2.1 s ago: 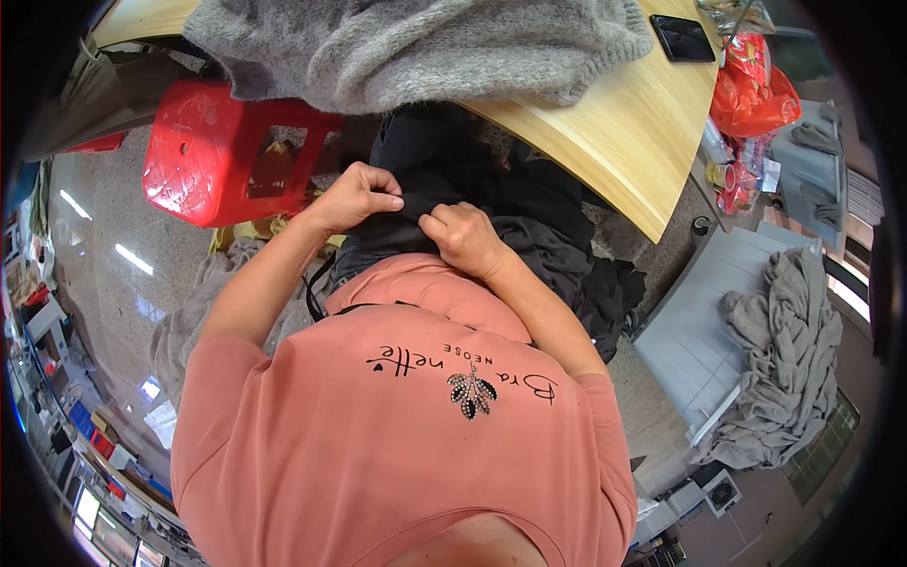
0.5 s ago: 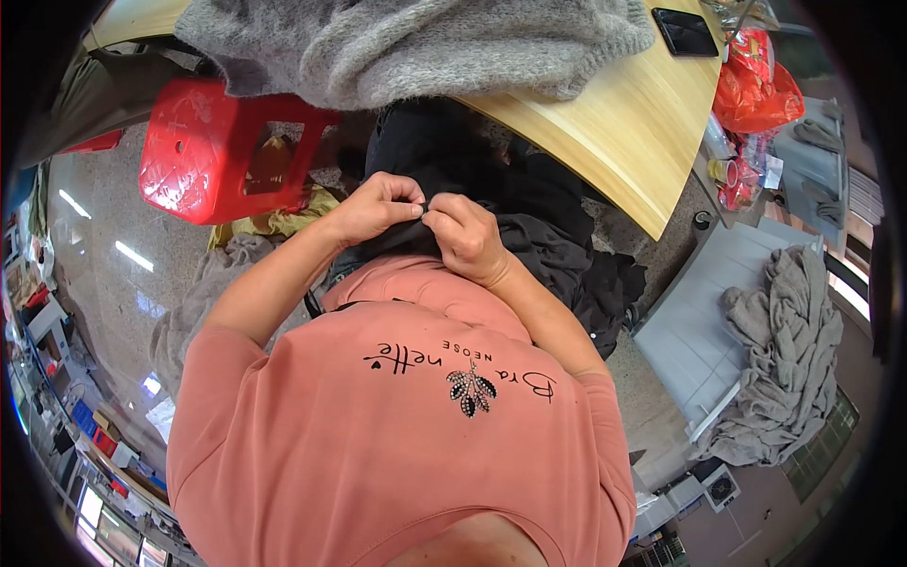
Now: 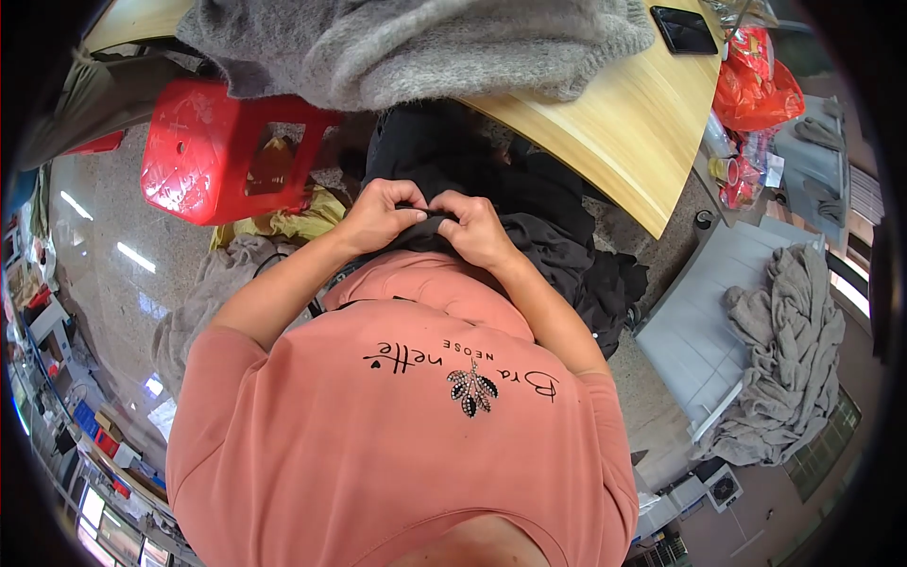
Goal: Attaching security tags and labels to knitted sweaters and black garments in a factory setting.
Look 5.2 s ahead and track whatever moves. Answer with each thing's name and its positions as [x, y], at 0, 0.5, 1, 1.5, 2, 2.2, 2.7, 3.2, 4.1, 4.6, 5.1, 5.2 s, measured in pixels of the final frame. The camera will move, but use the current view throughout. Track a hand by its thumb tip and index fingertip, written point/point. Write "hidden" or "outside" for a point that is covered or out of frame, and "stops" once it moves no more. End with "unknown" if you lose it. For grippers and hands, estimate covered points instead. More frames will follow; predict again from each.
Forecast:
black garment: [461, 227] [461, 226] [487, 221] [636, 392] [647, 325] stops
grey knitted cardigan with jeweled buttons: [411, 50] [411, 50] [411, 50] [411, 50] outside outside [417, 64] [515, 77] [477, 221] [503, 252] [497, 176] [479, 166]
grey knitted sweater: hidden hidden hidden hidden hidden hidden hidden outside [432, 41] stops
left hand: [421, 217]/[420, 215] [419, 207]/[417, 208] [446, 206]/[451, 194] [620, 469]/[628, 460] unknown
right hand: [445, 222]/[436, 209] [443, 217]/[440, 211] [441, 261]/[439, 252] [626, 334]/[651, 332] [544, 315]/[549, 306] [486, 241]/[488, 186] [553, 158]/[571, 131] [540, 142]/[571, 129] [581, 219]/[588, 184] [661, 345]/[660, 323] [570, 241]/[609, 209] [545, 222]/[579, 176]

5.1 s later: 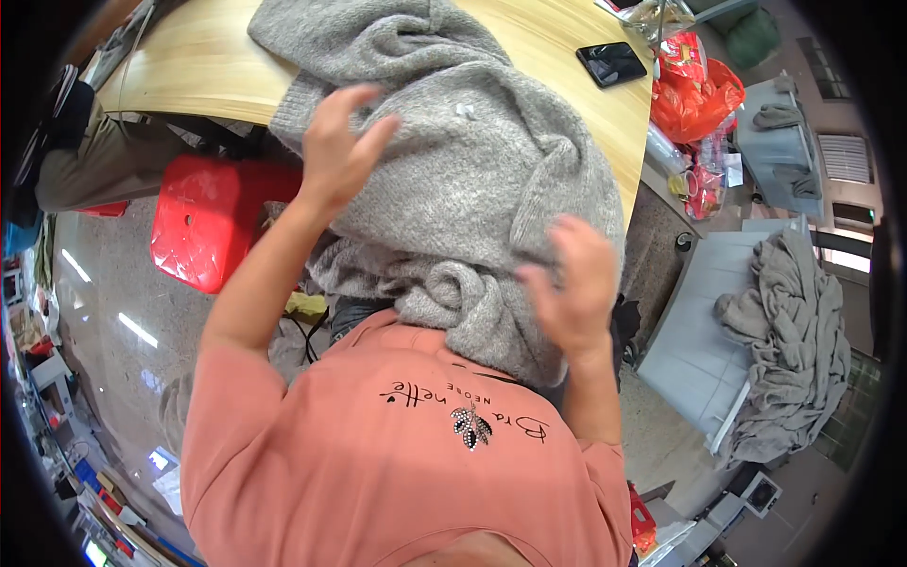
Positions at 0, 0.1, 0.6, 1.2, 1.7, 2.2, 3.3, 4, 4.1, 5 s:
grey knitted cardigan with jeweled buttons: [468, 227] [455, 222] [486, 262] [454, 298] [441, 291] [447, 293] [469, 289] [480, 288] [480, 292] [488, 283]
left hand: [393, 120]/[374, 94] [334, 160]/[315, 138] [400, 367]/[411, 357] [327, 328]/[335, 322] [355, 277]/[363, 266] [373, 254]/[382, 245] [428, 251]/[427, 249] [453, 283]/[462, 276] [454, 269]/[461, 259] [389, 258]/[423, 250]
right hand: [535, 267]/[558, 229] [515, 259]/[534, 212] [584, 162]/[603, 137] [575, 301]/[575, 278] [469, 368]/[468, 360] [444, 258]/[444, 241] [448, 258]/[430, 228] [517, 271]/[506, 227] [472, 278]/[444, 224] [468, 254]/[488, 229]

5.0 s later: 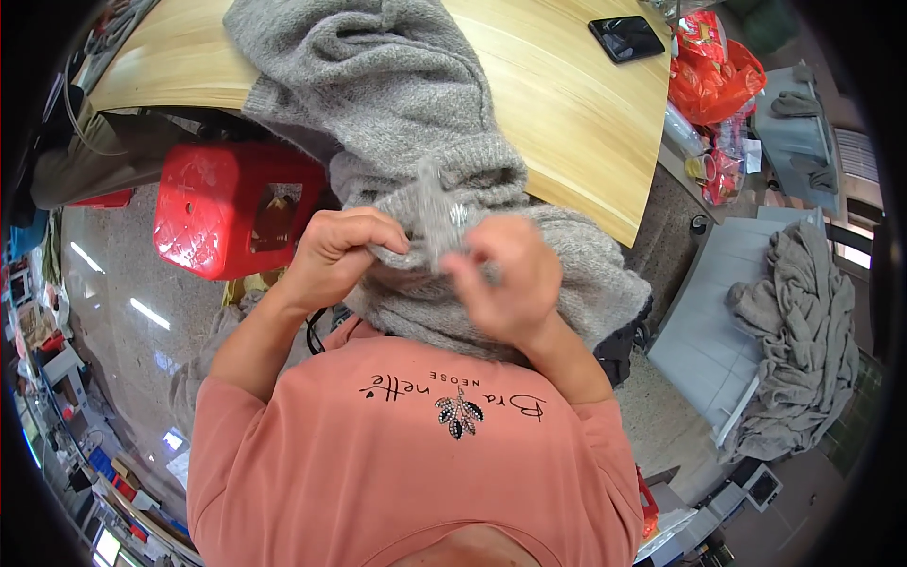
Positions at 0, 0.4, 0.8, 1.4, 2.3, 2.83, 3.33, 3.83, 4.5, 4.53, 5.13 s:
grey knitted cardigan with jeweled buttons: [475, 283] [479, 279] [466, 287] [466, 291] [471, 282] [470, 269] [472, 273] [474, 287] [476, 287] [476, 286] [496, 271]
left hand: [372, 255]/[404, 249] [400, 263]/[402, 253] [404, 266]/[409, 250] [400, 250]/[409, 249] [383, 267]/[393, 257] [426, 272]/[433, 263] [447, 294]/[468, 287] [401, 249]/[422, 234] [398, 248]/[433, 228] [398, 248]/[432, 229] [409, 231]/[417, 220]
right hand: [451, 255]/[469, 231] [430, 269]/[415, 259] [435, 253]/[423, 248] [431, 268]/[424, 269] [431, 181]/[444, 171] [451, 223]/[431, 200] [440, 227]/[448, 205] [444, 231]/[440, 223] [442, 241]/[454, 255] [441, 245]/[455, 257] [439, 244]/[437, 234]

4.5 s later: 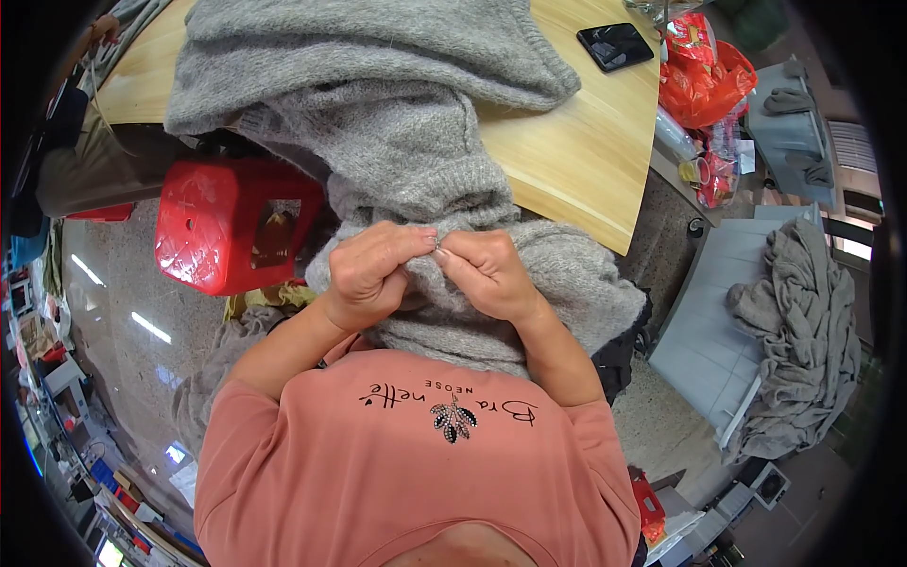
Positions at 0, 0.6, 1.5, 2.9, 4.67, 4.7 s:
grey knitted cardigan with jeweled buttons: [475, 295] [494, 280] [492, 265] [469, 300] [434, 292] [434, 293]
left hand: [398, 259]/[431, 240] [409, 243]/[416, 232] [415, 250]/[414, 243] [417, 253]/[427, 251] [287, 297]/[293, 290] [288, 300]/[294, 292]
right hand: [440, 255]/[454, 267] [438, 255]/[436, 245] [422, 250]/[432, 247] [447, 248]/[437, 243] [420, 287]/[411, 260] [418, 284]/[411, 256]

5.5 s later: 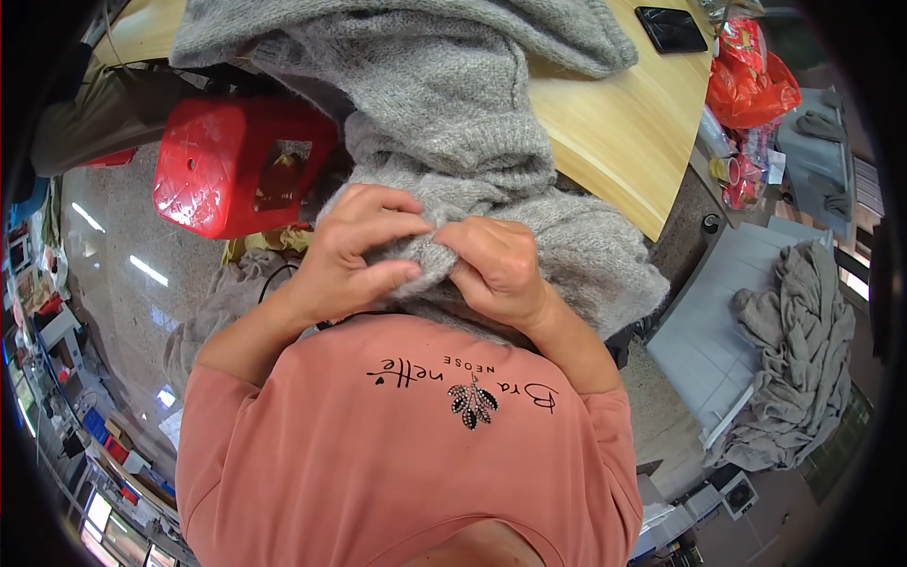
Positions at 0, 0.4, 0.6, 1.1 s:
left hand: [410, 269]/[422, 228] [416, 240]/[416, 216] [420, 232]/[422, 222] [410, 209]/[404, 227]
right hand: [452, 259]/[443, 244] [464, 240]/[447, 222] [460, 233]/[447, 222] [472, 237]/[464, 247]

